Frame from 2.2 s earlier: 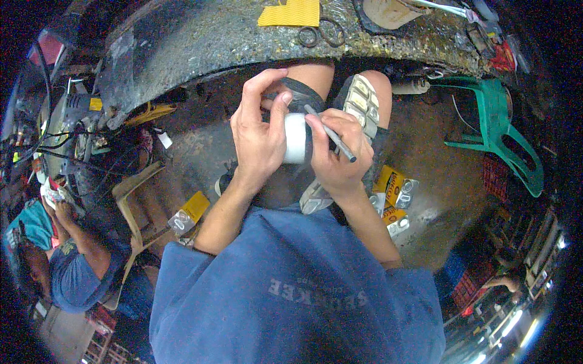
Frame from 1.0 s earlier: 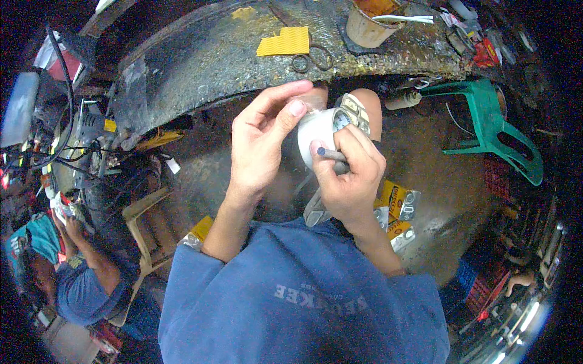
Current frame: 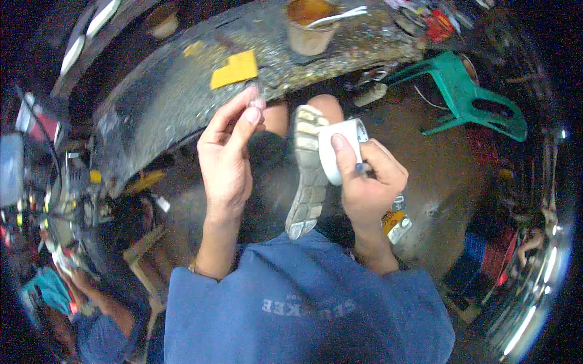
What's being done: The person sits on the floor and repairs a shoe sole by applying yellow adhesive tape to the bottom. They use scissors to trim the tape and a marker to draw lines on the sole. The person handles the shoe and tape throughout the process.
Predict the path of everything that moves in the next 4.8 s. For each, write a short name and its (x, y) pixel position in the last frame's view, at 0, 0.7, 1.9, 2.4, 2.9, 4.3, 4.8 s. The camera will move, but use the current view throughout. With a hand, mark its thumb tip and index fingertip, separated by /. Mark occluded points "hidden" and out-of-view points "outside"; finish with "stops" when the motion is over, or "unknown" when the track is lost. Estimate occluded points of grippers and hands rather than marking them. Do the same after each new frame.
roll of clear tape: (342, 150) (412, 174) (360, 145) (340, 154) (338, 151) (330, 132) (324, 134)
silver pen-shaped craft knife: (363, 169) (426, 190) (377, 156) (351, 142) (345, 131) (323, 118) (314, 122)
left hand: (254, 108)/(253, 91) (374, 35)/(371, 31) (338, 126)/(335, 93) (303, 139)/(280, 115) (296, 147)/(263, 133) (279, 145)/(249, 137) (281, 143)/(250, 134)
right hand: (335, 142)/(349, 159) (417, 166)/(414, 172) (357, 151)/(361, 144) (332, 151)/(341, 146) (323, 147)/(341, 140) (311, 134)/(326, 124) (310, 135)/(325, 126)

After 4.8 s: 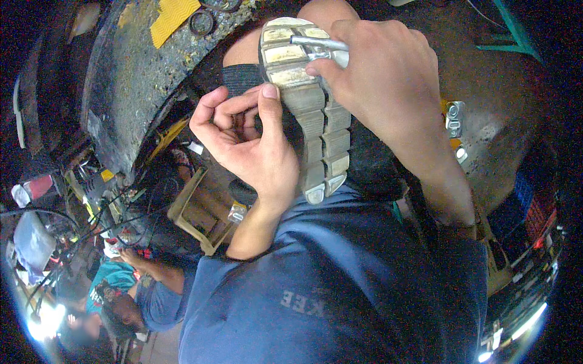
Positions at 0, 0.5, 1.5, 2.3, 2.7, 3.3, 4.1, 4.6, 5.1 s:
roll of clear tape: (341, 59) (332, 59) (349, 77) (329, 120) (314, 134) (311, 126) (307, 102) (318, 81) (315, 81)
silver pen-shaped craft knife: (321, 43) (310, 45) (330, 65) (315, 142) (321, 134) (324, 130) (326, 163) (329, 145) (321, 143)
black sneaker with white treaded sole: (310, 106) (310, 106) (313, 107) (295, 121) (286, 122) (279, 122) (281, 116) stops
left hand: (270, 88)/(220, 90) (274, 83)/(222, 82) (313, 75)/(277, 52) (298, 113)/(247, 83) (284, 113)/(240, 84) (282, 103)/(240, 86) (279, 91)/(244, 82) stops
right hand: (318, 65)/(342, 46) (315, 63)/(339, 50) (327, 69)/(344, 51) (302, 115)/(329, 113) (296, 115)/(309, 103) (296, 114)/(299, 102) (308, 146)/(323, 129) (301, 119)/(298, 113) (295, 112)/(291, 110)

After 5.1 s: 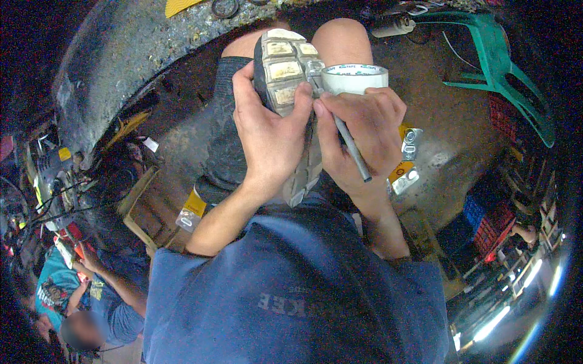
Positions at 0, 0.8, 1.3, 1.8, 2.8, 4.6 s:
silver pen-shaped craft knife: (346, 138) (351, 136) (353, 139) (355, 138) (363, 153) hidden
black sneaker with white treaded sole: (291, 107) (293, 106) (292, 105) (293, 105) (292, 106) (269, 132)
left hand: (305, 85)/(268, 62) (307, 83)/(271, 63) (304, 82)/(270, 64) (304, 82)/(269, 63) (301, 83)/(269, 67) (272, 138)/(228, 85)
right hand: (322, 106)/(327, 102) (327, 106)/(330, 103) (327, 108)/(332, 103) (326, 108)/(332, 105) (334, 122)/(338, 117) unknown

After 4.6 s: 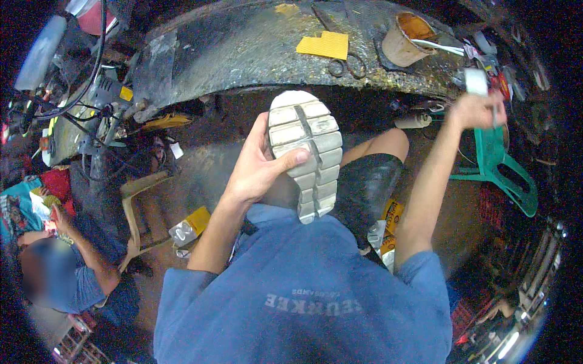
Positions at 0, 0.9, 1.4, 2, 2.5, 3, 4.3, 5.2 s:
roll of clear tape: (475, 84) (388, 144) (434, 57) (443, 71) (443, 71) hidden hidden hidden
silver pen-shaped craft knife: (495, 113) (426, 168) (438, 71) (425, 80) hidden hidden hidden hidden
black sneaker with white treaded sole: (306, 150) (314, 148) (312, 151) (311, 152) (313, 148) (328, 147) (332, 150) (332, 150)
left hand: (308, 152)/(290, 114) (306, 153)/(303, 110) (318, 150)/(300, 113) (312, 149)/(298, 117) (315, 148)/(301, 109) (319, 149)/(320, 114) (309, 143)/(325, 117) (326, 159)/(323, 118)
right hand: (498, 95)/(494, 98) (426, 142)/(417, 133) (436, 52)/(439, 47) (413, 85)/(417, 100) (401, 108)/(402, 97) (331, 147)/(353, 118) (334, 149)/(359, 125) (337, 151)/(359, 125)

